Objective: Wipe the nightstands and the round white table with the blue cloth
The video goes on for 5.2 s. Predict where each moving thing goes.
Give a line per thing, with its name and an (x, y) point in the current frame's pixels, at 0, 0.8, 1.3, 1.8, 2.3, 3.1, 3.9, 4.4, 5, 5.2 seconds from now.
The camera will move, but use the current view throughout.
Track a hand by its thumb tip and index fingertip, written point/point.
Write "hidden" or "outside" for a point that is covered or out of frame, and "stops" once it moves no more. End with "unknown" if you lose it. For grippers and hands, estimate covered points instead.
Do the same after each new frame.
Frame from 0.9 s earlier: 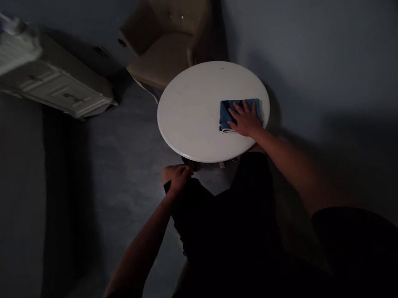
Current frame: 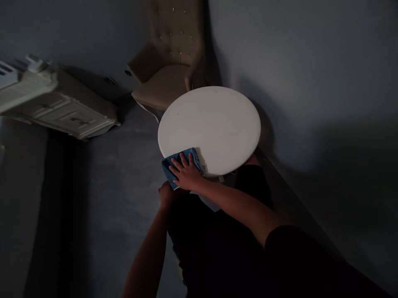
folded blue cloth: (182, 168) (246, 128) (229, 94) (245, 113) (242, 145) (220, 92) (226, 156) (214, 95) (219, 122) (222, 150)
left hand: (179, 188)/(175, 184) (181, 176)/(180, 182) (177, 174)/(177, 181) (178, 173)/(177, 181) (178, 175)/(178, 181) (175, 172)/(176, 180) (175, 175)/(177, 182) (174, 171)/(176, 179) (173, 175)/(175, 181) (173, 176)/(175, 182)
right hand: (174, 180)/(170, 167) (236, 133)/(236, 122) (226, 95)/(231, 86) (239, 119)/(242, 108) (236, 152)/(231, 139) (214, 96)/(216, 87) (220, 165)/(213, 149) (205, 99)/(209, 90) (211, 129)/(212, 117) (216, 158)/(211, 142)

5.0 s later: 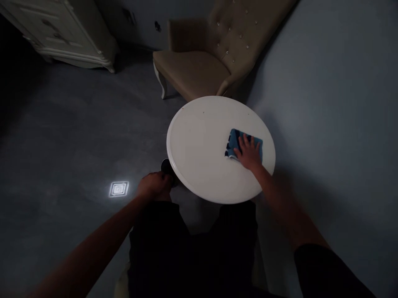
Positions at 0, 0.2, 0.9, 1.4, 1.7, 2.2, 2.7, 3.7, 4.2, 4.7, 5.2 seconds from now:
folded blue cloth: (244, 147) (238, 177) (242, 121) (242, 116) (233, 160) (226, 161) (232, 105) (216, 178) (221, 107) (216, 128) (201, 180)
right hand: (234, 149)/(238, 137) (227, 181)/(229, 163) (233, 121)/(238, 113) (233, 115)/(239, 109) (221, 165)/(225, 151) (214, 165)/(218, 150) (223, 102)/(230, 97) (203, 185)/(204, 165) (211, 104)/(218, 98) (206, 129)/(212, 119) (188, 188)/(189, 169)

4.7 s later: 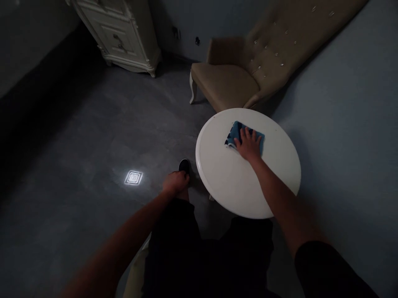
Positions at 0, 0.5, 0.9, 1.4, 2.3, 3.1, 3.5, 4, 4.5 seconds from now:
folded blue cloth: (244, 138) (224, 187) (239, 124) (238, 128) (224, 131) (207, 150) (243, 199) (264, 198) (215, 180)
left hand: (189, 175)/(185, 180) (188, 178)/(185, 182) (189, 173)/(186, 179) (187, 173)/(184, 179) (187, 175)/(186, 180) (182, 176)/(181, 179) (185, 176)/(182, 179) (188, 175)/(185, 178) (188, 183)/(184, 180)
right hand: (235, 138)/(241, 129) (211, 192)/(214, 174) (229, 123)/(235, 115) (228, 127)/(234, 120) (213, 131)/(219, 121) (194, 154)/(197, 140) (230, 205)/(232, 185) (251, 198)/(256, 185) (202, 186)/(207, 168)

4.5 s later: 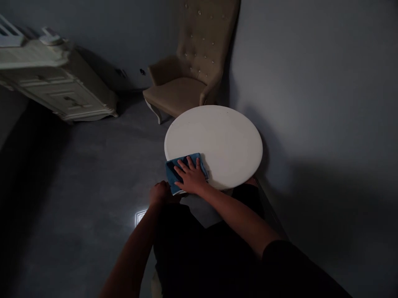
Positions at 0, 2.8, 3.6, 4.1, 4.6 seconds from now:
folded blue cloth: (186, 173) (254, 145) (189, 147) (255, 138) (175, 146)
right hand: (176, 182)/(176, 166) (250, 146)/(254, 138) (179, 152)/(181, 141) (249, 138)/(257, 131) (163, 151)/(166, 139)

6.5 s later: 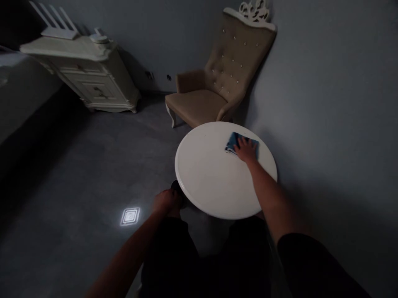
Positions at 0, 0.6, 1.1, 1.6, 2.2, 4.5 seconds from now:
folded blue cloth: (242, 146) (241, 148) (190, 141) (261, 146) (204, 132) (185, 171)
right hand: (234, 144)/(239, 139) (233, 146)/(239, 141) (180, 141)/(184, 134) (255, 143)/(260, 138) (196, 132)/(200, 126) (172, 178)/(172, 164)

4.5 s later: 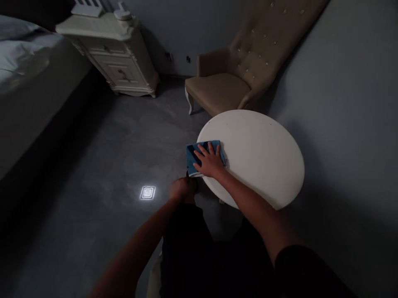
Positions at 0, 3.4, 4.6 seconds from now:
folded blue cloth: (205, 158) (217, 184) (282, 132)
right hand: (193, 164)/(193, 151) (206, 190)/(209, 173) (278, 132)/(286, 126)

